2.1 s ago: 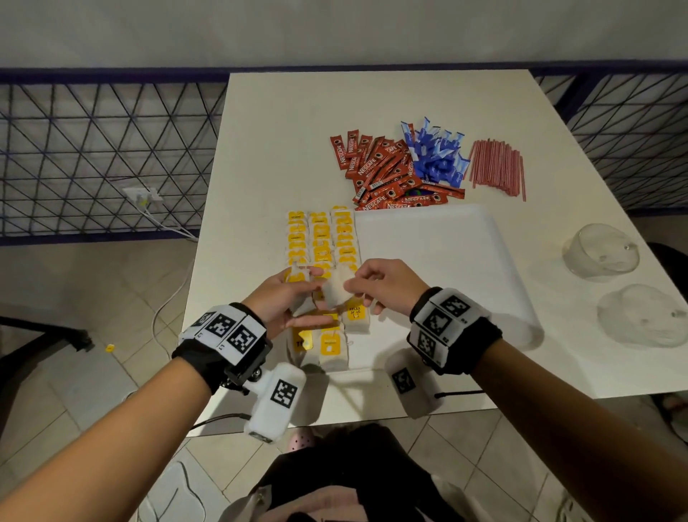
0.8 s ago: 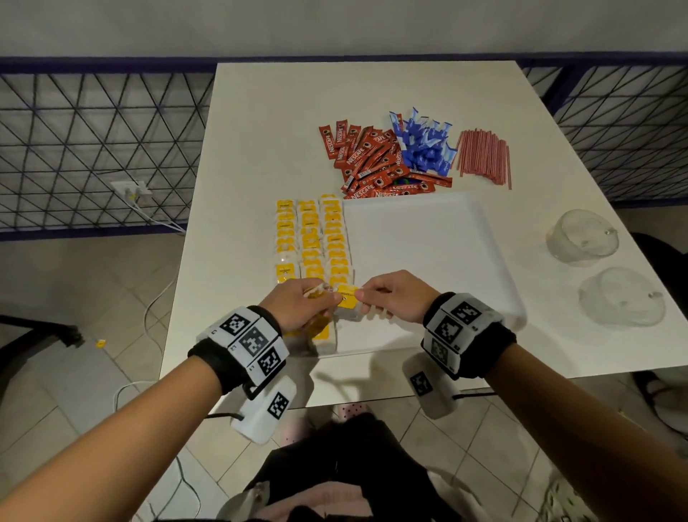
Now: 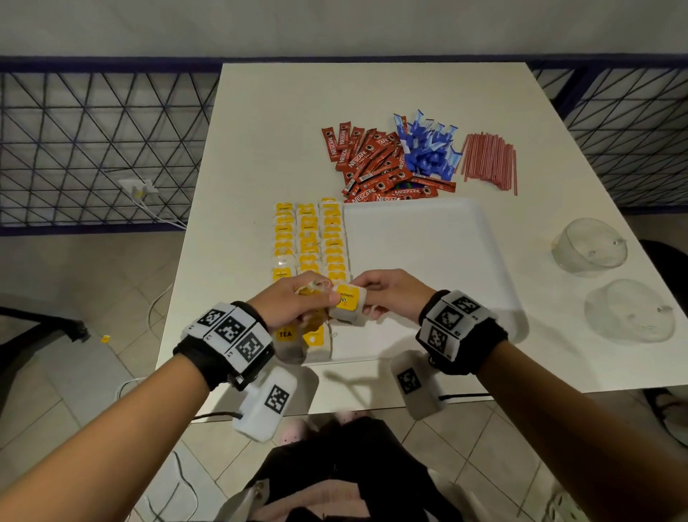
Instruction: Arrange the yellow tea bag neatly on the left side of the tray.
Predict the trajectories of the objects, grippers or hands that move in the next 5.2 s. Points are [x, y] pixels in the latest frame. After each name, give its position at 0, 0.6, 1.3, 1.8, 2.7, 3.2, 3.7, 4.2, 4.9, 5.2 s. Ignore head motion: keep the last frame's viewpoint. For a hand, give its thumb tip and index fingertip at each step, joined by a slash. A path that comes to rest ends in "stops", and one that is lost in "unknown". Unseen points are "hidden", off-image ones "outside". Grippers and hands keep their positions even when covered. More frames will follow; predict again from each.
yellow tea bag: [347, 301] [342, 296] [339, 317] [342, 311] [337, 314] [337, 314] hidden hidden hidden hidden
yellow tea bag: hidden hidden hidden hidden [303, 248] [305, 246] [343, 315] [341, 337] [346, 330] hidden
yellow tea bag: [308, 291] [309, 286] [305, 300] [300, 290] [290, 270] [289, 272] [288, 273] [302, 303] [321, 321] [335, 323]
left hand: [338, 295]/[333, 294] [337, 289]/[328, 296] [325, 306]/[314, 299] [343, 321]/[335, 294] [296, 266]/[320, 245] [301, 228]/[302, 234] [299, 269]/[282, 263] [315, 307]/[303, 309] [325, 326]/[318, 324] [345, 332]/[328, 336]
right hand: [350, 296]/[344, 293] [351, 297]/[352, 291] [338, 312]/[348, 310] [342, 309]/[350, 298] [306, 250]/[309, 231] [318, 238]/[325, 232] [346, 307]/[354, 299] [339, 324]/[339, 324] [342, 309]/[340, 301] [340, 335]/[348, 327]

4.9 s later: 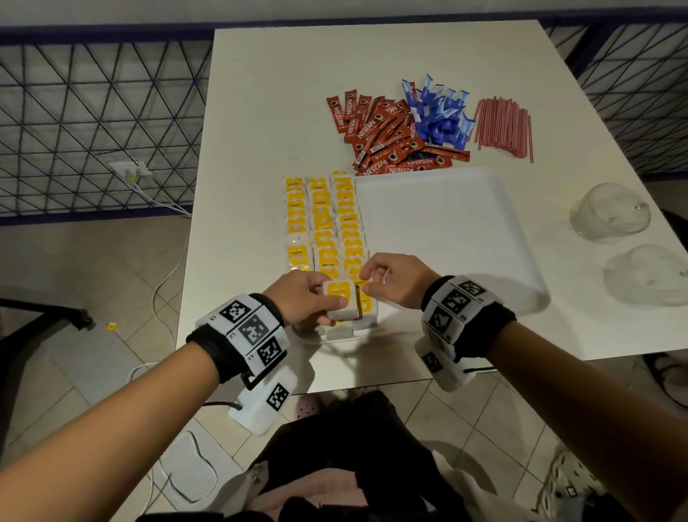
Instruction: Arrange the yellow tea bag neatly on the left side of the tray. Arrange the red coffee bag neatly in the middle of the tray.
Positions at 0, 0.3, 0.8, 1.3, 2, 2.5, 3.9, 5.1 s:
yellow tea bag: [341, 298] [357, 299] [365, 317] [365, 310] stops
bunch of red coffee sachets: hidden hidden hidden hidden hidden hidden [370, 103] [346, 146]
left hand: [346, 303]/[337, 301] [366, 308]/[349, 312] [366, 321]/[359, 298] [373, 326]/[363, 310] [346, 276]/[345, 279] [361, 155]/[356, 152] [392, 109]/[377, 132] [374, 142]/[361, 150]
right hand: [362, 285]/[359, 277] [363, 311]/[371, 303] [369, 323]/[379, 312] [366, 320]/[378, 310] [382, 288]/[394, 277] [419, 148]/[412, 131] [382, 112]/[379, 103] [391, 166]/[393, 165]

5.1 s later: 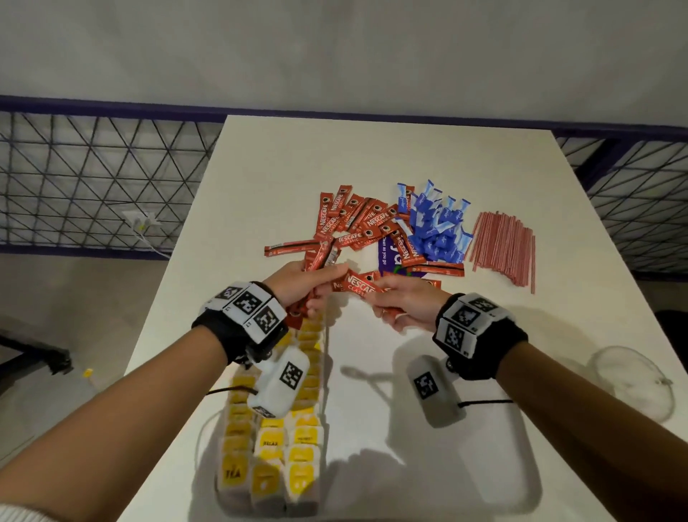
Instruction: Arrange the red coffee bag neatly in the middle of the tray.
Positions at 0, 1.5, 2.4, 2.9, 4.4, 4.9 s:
bunch of red coffee sachets: [313, 274] [291, 295] [343, 295] [345, 295] [326, 285] [356, 302]
red Nescafe sachet: [362, 286] [355, 304] hidden hidden [368, 305] [368, 305]
red Nescafe sachet: hidden hidden [361, 307] [363, 306] [359, 334] [364, 323]
left hand: [346, 271]/[328, 283] [318, 292]/[312, 293] [369, 309]/[366, 307] [372, 300]/[368, 297] [343, 304]/[331, 308] [351, 324]/[342, 311]
right hand: [364, 297]/[364, 298] [375, 308]/[387, 312] [394, 298]/[394, 286] [387, 286]/[389, 278] [385, 333]/[387, 327] [380, 321]/[384, 324]

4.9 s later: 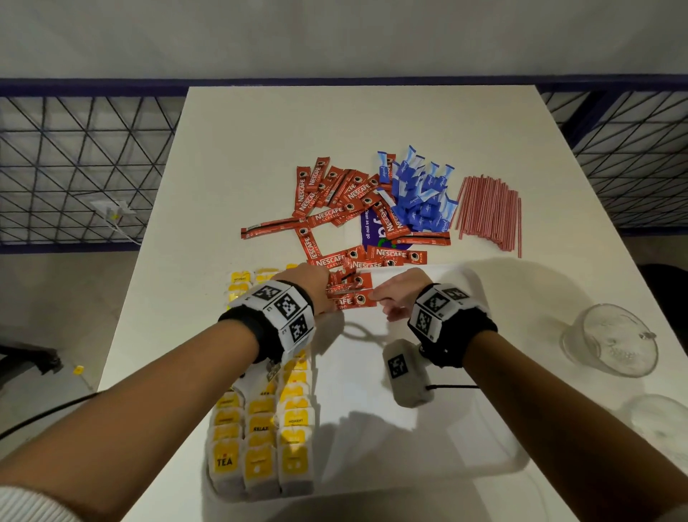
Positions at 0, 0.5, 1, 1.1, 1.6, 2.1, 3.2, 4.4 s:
bunch of red coffee sachets: [340, 280] [339, 281] [336, 277] [336, 277] [311, 271] [309, 274] [335, 292] [340, 291]
red Nescafe sachet: hidden hidden hidden hidden [349, 278] [340, 282] [343, 311] [343, 309]
left hand: [336, 303]/[326, 290] [335, 301]/[324, 284] [334, 298]/[324, 282] [343, 301]/[333, 283] [335, 288]/[328, 298] [338, 285]/[321, 299] [344, 312]/[330, 296] [339, 314]/[326, 290]
right hand: [366, 297]/[371, 300] [368, 293]/[380, 297] [363, 287]/[375, 290] [356, 291]/[366, 282] [349, 277]/[354, 278] [316, 310]/[331, 319] [355, 313]/[369, 303] [356, 308]/[368, 291]

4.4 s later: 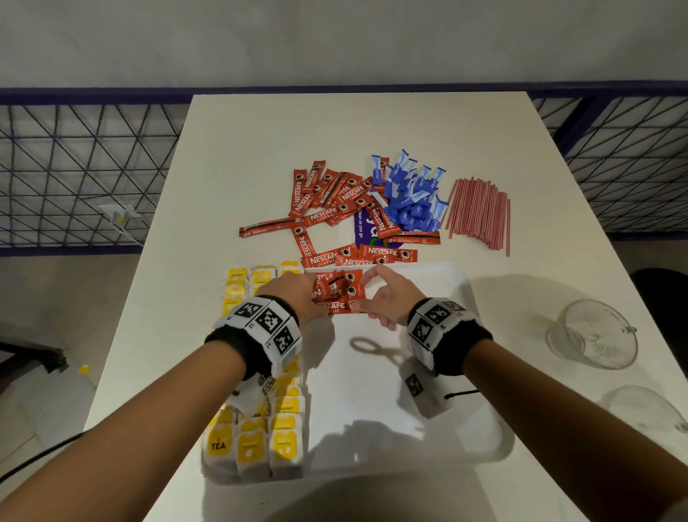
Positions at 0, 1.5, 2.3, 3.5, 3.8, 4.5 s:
bunch of red coffee sachets: [332, 286] [253, 261] [308, 268] [332, 305] [332, 303] [289, 278]
red Nescafe sachet: hidden [299, 280] [342, 289] [340, 321] stops
left hand: [331, 308]/[320, 286] [276, 279]/[271, 270] [331, 282]/[322, 284] [326, 323]/[322, 295] [326, 323]/[319, 297] [314, 281]/[308, 292]
right hand: [348, 303]/[359, 287] [329, 296]/[317, 287] [332, 295]/[330, 291] [362, 327]/[367, 326] [362, 324]/[368, 326] [340, 284]/[341, 280]

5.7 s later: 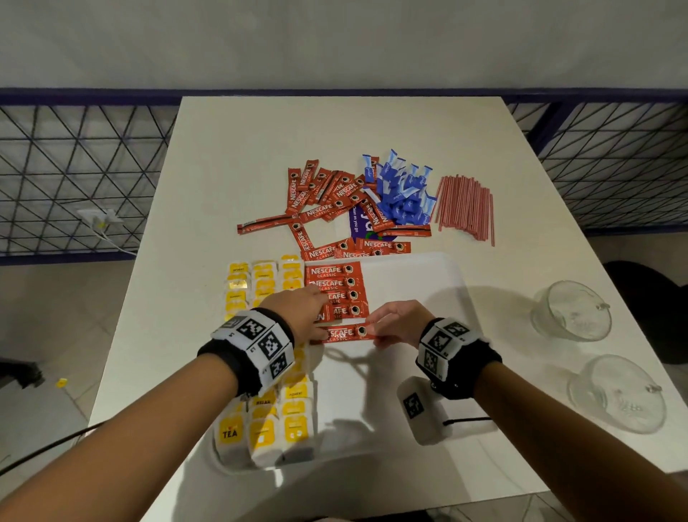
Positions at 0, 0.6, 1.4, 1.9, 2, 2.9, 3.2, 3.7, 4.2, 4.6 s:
red Nescafe sachet: hidden hidden [338, 305] [336, 305] [336, 301] [344, 336] [352, 349] [346, 341] stops
left hand: [333, 329]/[329, 297] [333, 329]/[321, 310] [359, 325]/[351, 314] [335, 294]/[329, 299] [335, 292]/[331, 294] [353, 335]/[355, 332] [338, 335]/[333, 325] [339, 342]/[327, 323] [338, 337]/[324, 325] [323, 265]/[308, 264]
right hand: [365, 332]/[367, 327] [358, 323]/[372, 316] [331, 303]/[343, 300] [344, 319]/[357, 327] [342, 315]/[352, 324] [362, 318]/[362, 319] [378, 349]/[374, 344] [360, 341]/[370, 341] [361, 338]/[376, 336] [386, 254]/[390, 259]

